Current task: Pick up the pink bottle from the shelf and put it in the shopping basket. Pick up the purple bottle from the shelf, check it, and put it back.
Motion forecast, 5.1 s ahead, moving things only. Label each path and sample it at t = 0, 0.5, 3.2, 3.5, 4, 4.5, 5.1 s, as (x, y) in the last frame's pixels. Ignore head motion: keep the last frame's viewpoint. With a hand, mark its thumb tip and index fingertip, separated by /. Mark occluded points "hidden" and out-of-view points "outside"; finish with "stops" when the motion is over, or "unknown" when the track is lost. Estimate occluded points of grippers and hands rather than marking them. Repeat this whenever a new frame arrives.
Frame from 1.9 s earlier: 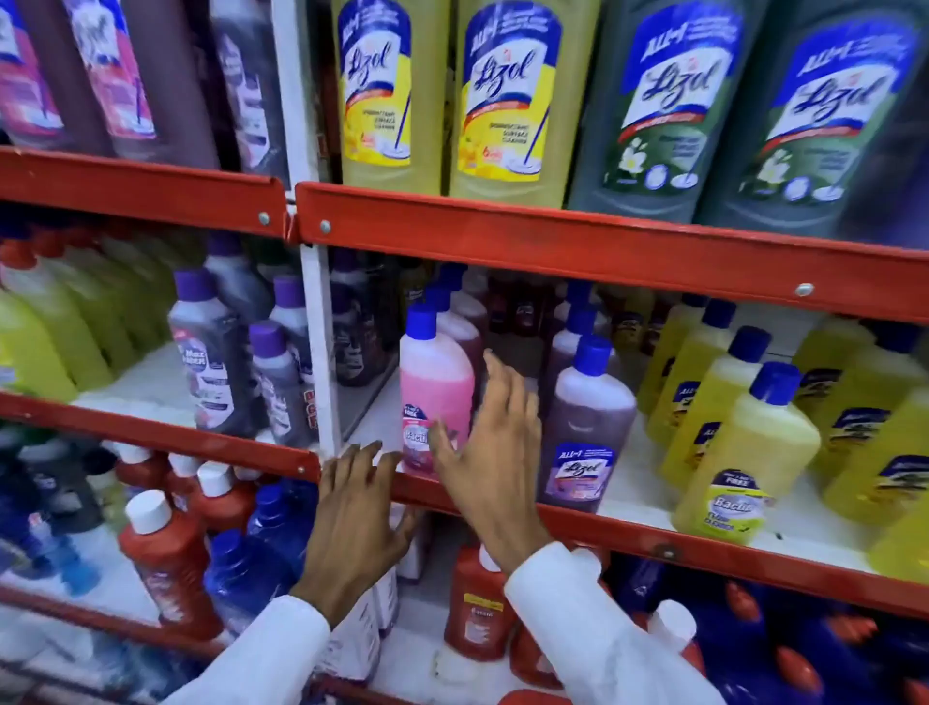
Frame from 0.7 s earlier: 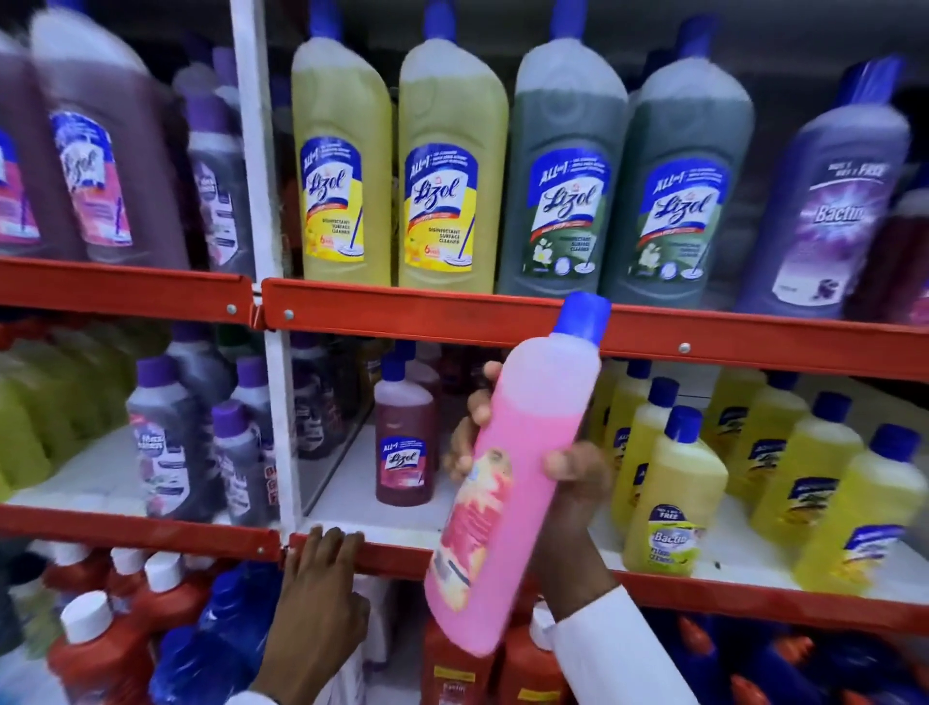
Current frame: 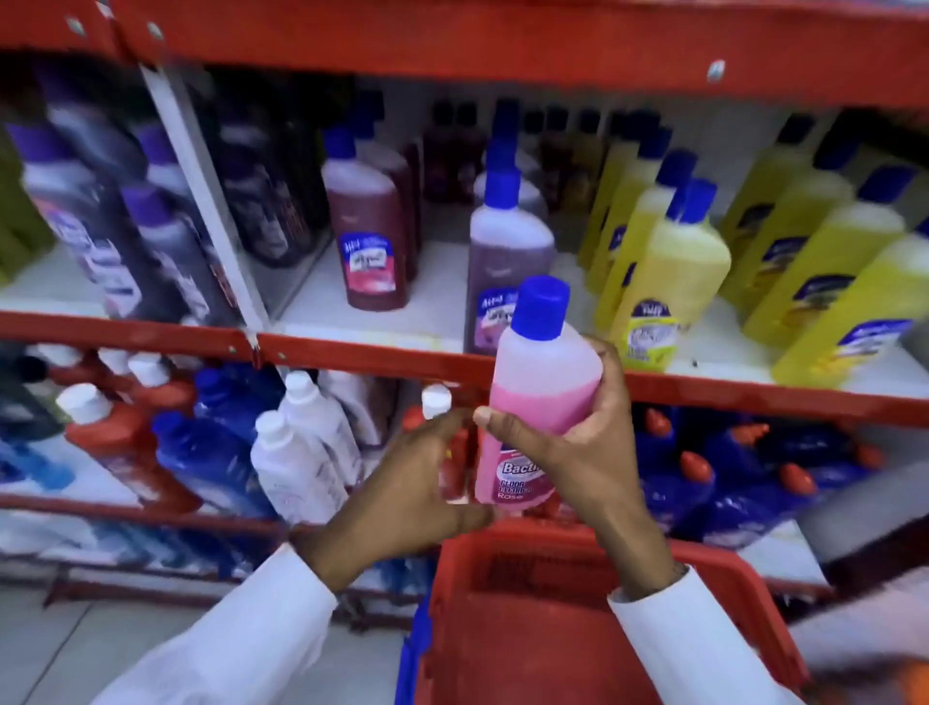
pink Bactin bottle: (537, 400) (563, 573) hidden hidden hidden hidden hidden
purple Lizol bottle: (505, 269) (505, 269) (682, 241) (638, 213) (513, 254) (505, 270) (499, 278)
left hand: (501, 511)/(502, 424) (555, 610)/(554, 560) (447, 421)/(440, 362) (445, 422)/(438, 362) (436, 414)/(437, 354) (441, 412)/(438, 354) (561, 406)/(562, 363)
right hand: (484, 417)/(556, 341) (561, 598)/(561, 551) (662, 196)/(678, 182) (558, 201)/(713, 156) (464, 244)/(549, 222) (455, 262)/(546, 235) (613, 296)/(731, 274)

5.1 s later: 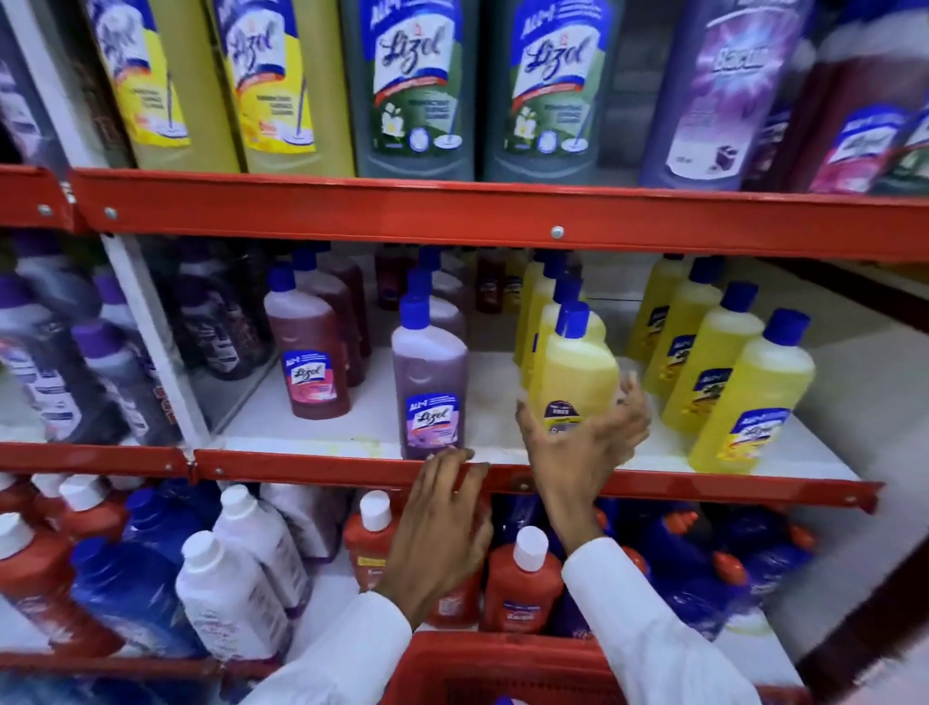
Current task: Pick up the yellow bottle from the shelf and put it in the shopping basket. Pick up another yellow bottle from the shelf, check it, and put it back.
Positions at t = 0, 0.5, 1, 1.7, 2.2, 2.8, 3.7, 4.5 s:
yellow Bactin bottle: (573, 385) (639, 381) (709, 409) (682, 491) (654, 692) outside outside hidden
yellow Lizol bottle: (752, 395) (752, 395) (752, 395) (752, 395) (752, 395) (752, 395) (743, 389) (874, 418)
left hand: (485, 510)/(483, 466) (507, 510)/(505, 463) (511, 510)/(508, 464) (603, 587)/(603, 513) outside outside (625, 513)/(619, 462) (620, 512)/(625, 472)
right hand: (522, 402)/(619, 379) (646, 387)/(635, 339) (717, 415)/(697, 350) (638, 497)/(705, 430) outside/(651, 656) outside (699, 411)/(783, 390) (914, 447)/(808, 370)

